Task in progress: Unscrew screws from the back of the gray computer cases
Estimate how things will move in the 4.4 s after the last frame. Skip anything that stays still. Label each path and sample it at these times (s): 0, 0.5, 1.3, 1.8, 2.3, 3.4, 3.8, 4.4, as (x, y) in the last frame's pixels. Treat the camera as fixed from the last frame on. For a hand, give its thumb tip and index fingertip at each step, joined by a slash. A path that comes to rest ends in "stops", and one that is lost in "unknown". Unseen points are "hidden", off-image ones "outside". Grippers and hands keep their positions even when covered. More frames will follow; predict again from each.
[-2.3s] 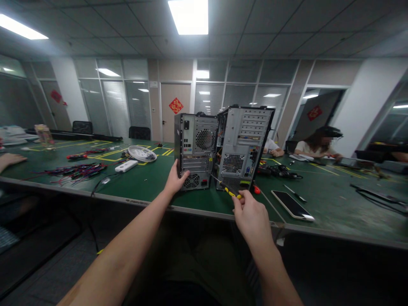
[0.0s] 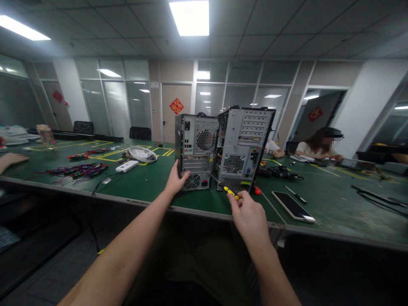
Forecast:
right hand: (230, 196)/(233, 200) (230, 195)/(233, 201) (232, 198)/(233, 194) stops

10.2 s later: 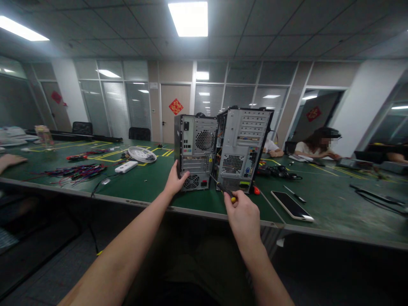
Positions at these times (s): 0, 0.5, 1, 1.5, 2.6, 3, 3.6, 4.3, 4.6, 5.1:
right hand: (226, 191)/(229, 198) (227, 190)/(230, 199) (227, 194)/(230, 197) (225, 192)/(227, 191) (223, 188)/(226, 191) (223, 191)/(225, 190) (223, 192)/(226, 194) (222, 191)/(224, 191) stops

